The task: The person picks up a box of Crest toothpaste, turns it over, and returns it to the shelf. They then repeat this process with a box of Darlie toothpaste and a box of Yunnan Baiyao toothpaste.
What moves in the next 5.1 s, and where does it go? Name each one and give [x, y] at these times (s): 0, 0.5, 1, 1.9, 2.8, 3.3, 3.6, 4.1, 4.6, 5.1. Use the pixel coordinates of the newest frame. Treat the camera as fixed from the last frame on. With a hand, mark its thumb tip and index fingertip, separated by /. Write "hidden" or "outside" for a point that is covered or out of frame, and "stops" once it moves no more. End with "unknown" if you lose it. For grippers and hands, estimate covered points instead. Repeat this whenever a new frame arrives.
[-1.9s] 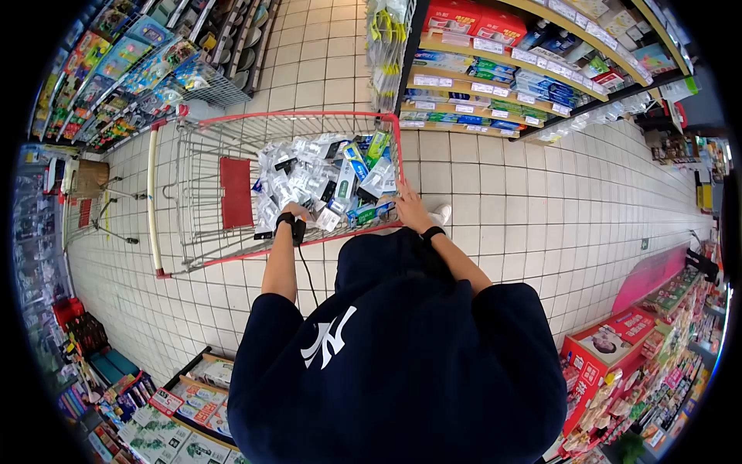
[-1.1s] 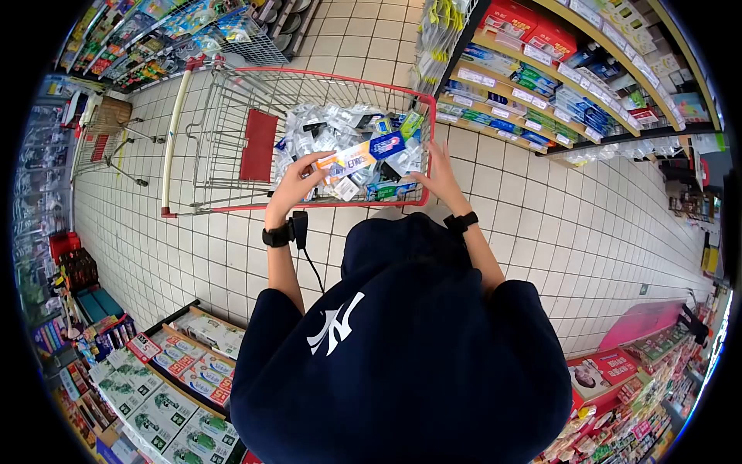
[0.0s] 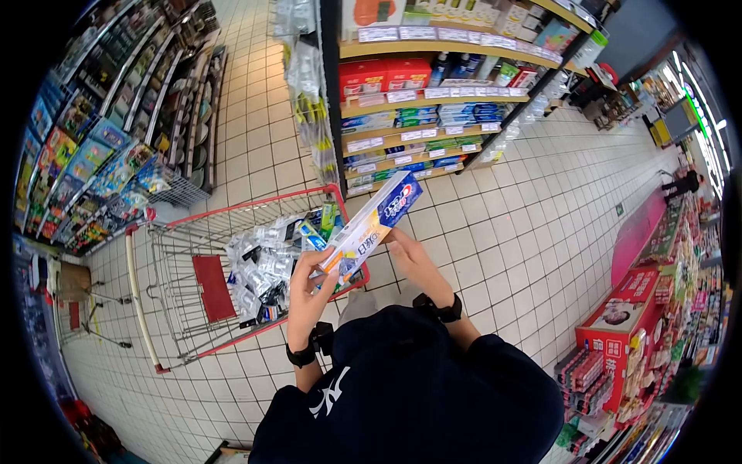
Crest toothpaste box: [371, 226] [435, 214] [485, 237] [538, 302] [546, 308] [536, 307] [528, 305] [530, 304] [529, 303] [521, 303]
left hand: [337, 270]/[333, 249] [425, 284]/[404, 239] [479, 292]/[453, 247] [522, 305]/[513, 280] [509, 308]/[499, 290] [503, 315]/[493, 295] [505, 318]/[499, 297] [499, 314]/[492, 293] [490, 307]/[482, 291] [481, 297]/[473, 302]
right hand: [390, 240]/[380, 229] [420, 271]/[435, 218] [493, 280]/[506, 236] [545, 313]/[556, 284] [565, 317]/[582, 295] [554, 311]/[567, 287] [543, 308]/[554, 284] [548, 307]/[560, 285] [553, 307]/[565, 285] [547, 308]/[558, 286]

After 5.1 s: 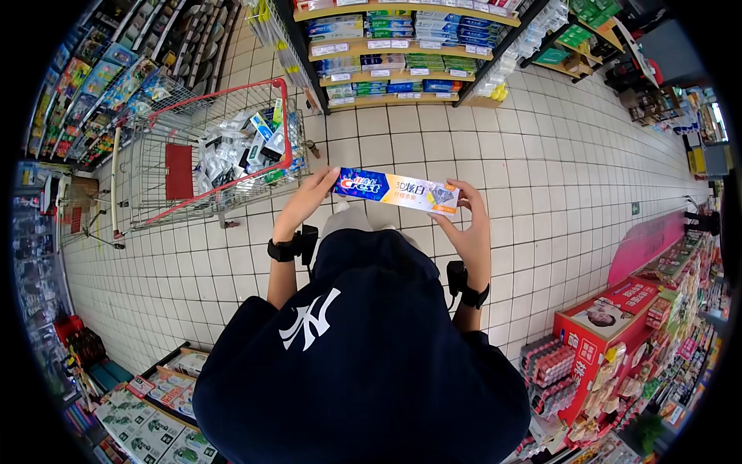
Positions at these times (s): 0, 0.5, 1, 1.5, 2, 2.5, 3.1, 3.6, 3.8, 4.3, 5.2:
Crest toothpaste box: [395, 190] [378, 174] [400, 126] [403, 68] [395, 70] [391, 69] [386, 60] [384, 59] [383, 56] [381, 53] [380, 59]
left hand: [337, 167]/[340, 178] [323, 173]/[329, 178] [356, 128]/[358, 138] [368, 75]/[366, 82] [367, 76]/[365, 78] [371, 70]/[367, 67] [368, 61]/[364, 57] [366, 61]/[362, 54] [365, 61]/[362, 57] [365, 61]/[363, 56] [368, 68]/[367, 62]
right hand: [435, 210]/[454, 179] [425, 183]/[433, 155] [434, 146]/[442, 132] [434, 84]/[439, 76] [420, 80]/[423, 74] [412, 73]/[414, 66] [406, 61]/[408, 53] [402, 60]/[406, 50] [402, 57]/[405, 49] [399, 51]/[402, 46] [403, 53]/[406, 51]

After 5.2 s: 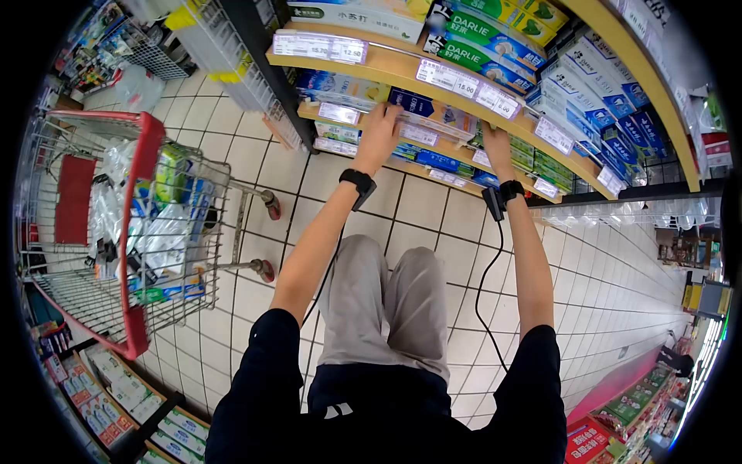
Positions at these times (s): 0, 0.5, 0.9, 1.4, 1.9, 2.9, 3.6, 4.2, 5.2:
Crest toothpaste box: hidden hidden hidden hidden hidden [101, 268] [101, 268] [101, 268] [85, 250]
left hand: [398, 121]/[400, 106] [357, 170]/[358, 150] [262, 287]/[261, 256] [186, 442]/[178, 422] [163, 447]/[160, 432] [106, 407]/[104, 398] [49, 304]/[42, 289] [61, 287]/[50, 278] [66, 287]/[52, 281]
right hand: [482, 117]/[488, 114] [466, 176]/[474, 153] [481, 226]/[480, 182] [451, 328]/[431, 286] [270, 422]/[253, 386] [78, 335]/[79, 318] [74, 272]/[83, 269] [94, 266]/[112, 273] [82, 231]/[93, 221]

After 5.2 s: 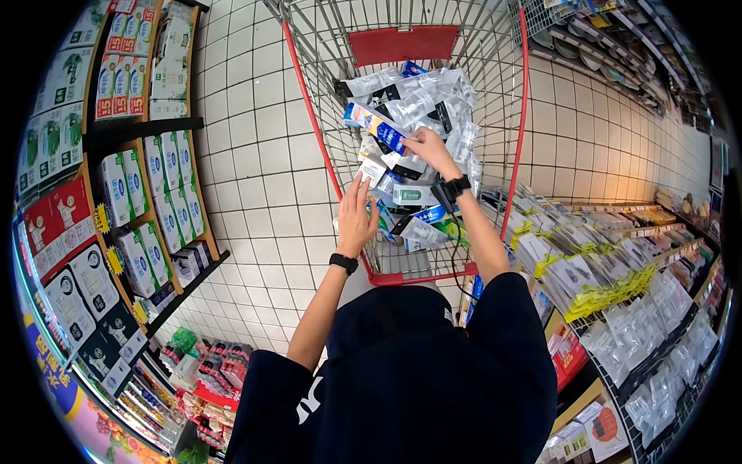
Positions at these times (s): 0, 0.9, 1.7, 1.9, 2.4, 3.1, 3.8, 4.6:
Crest toothpaste box: [378, 128] [440, 201] [408, 261] [385, 286] [361, 355] [278, 419] [301, 429] [333, 456]
left hand: [374, 200]/[367, 176] [402, 205]/[401, 189] [342, 267]/[349, 250] [318, 289]/[326, 270] [293, 346]/[310, 337] [225, 428]/[215, 383] [247, 415]/[254, 393] [311, 452]/[327, 442]
right hand: [402, 138]/[411, 137] [491, 181]/[487, 174] [464, 269]/[463, 236] [408, 301]/[412, 274] [314, 374]/[339, 344] [307, 412]/[306, 421] [327, 439]/[368, 452] [336, 460]/outside

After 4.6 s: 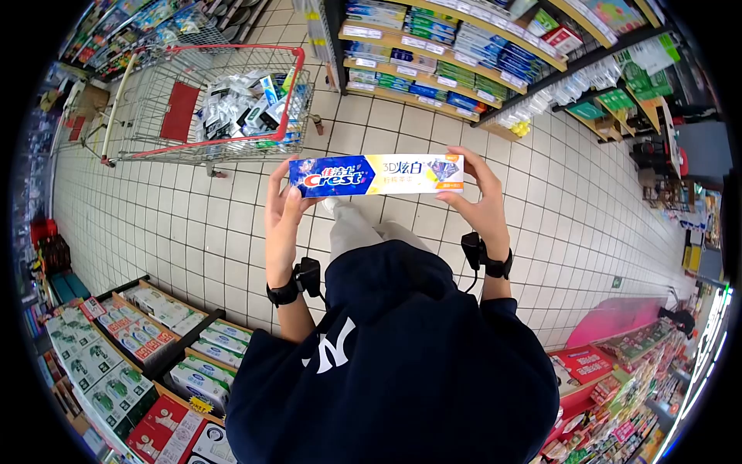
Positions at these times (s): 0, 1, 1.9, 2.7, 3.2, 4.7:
Crest toothpaste box: [377, 175] [453, 250] [468, 264] [482, 253] [480, 253] [447, 168]
left hand: [294, 183]/[298, 157] [357, 280]/[331, 178] [374, 317]/[344, 191] [396, 293]/[362, 182] [393, 295]/[363, 182] [385, 165]/[373, 131]
right hand: [433, 194]/[451, 146] [503, 270]/[541, 229] [518, 286]/[558, 238] [517, 288]/[574, 241] [513, 286]/[571, 244] [488, 195]/[510, 157]

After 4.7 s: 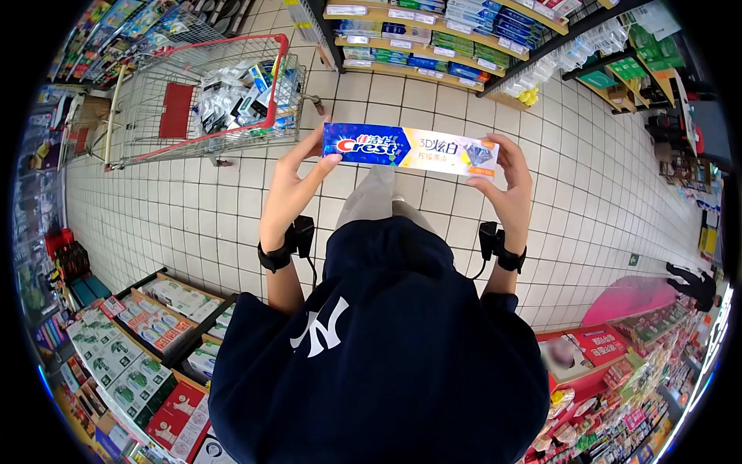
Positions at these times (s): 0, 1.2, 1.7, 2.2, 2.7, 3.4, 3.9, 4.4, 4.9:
Crest toothpaste box: [410, 150] [402, 45] [405, 47] [403, 36] [401, 31] [406, 32] [407, 30] [406, 30] [398, 31]
left hand: [339, 154]/[328, 119] [364, 40]/[361, 32] [383, 42]/[378, 36] [385, 35]/[378, 26] [385, 31]/[380, 23] [390, 35]/[391, 24] [391, 34]/[392, 24] [392, 34]/[393, 23] [380, 43]/[376, 28]
right hand: [463, 176]/[488, 132] [431, 53]/[442, 42] [427, 55]/[433, 48] [423, 39]/[431, 34] [422, 33]/[430, 28] [420, 23]/[424, 16] [423, 22]/[426, 14] [426, 25]/[430, 19] [411, 37]/[412, 27]

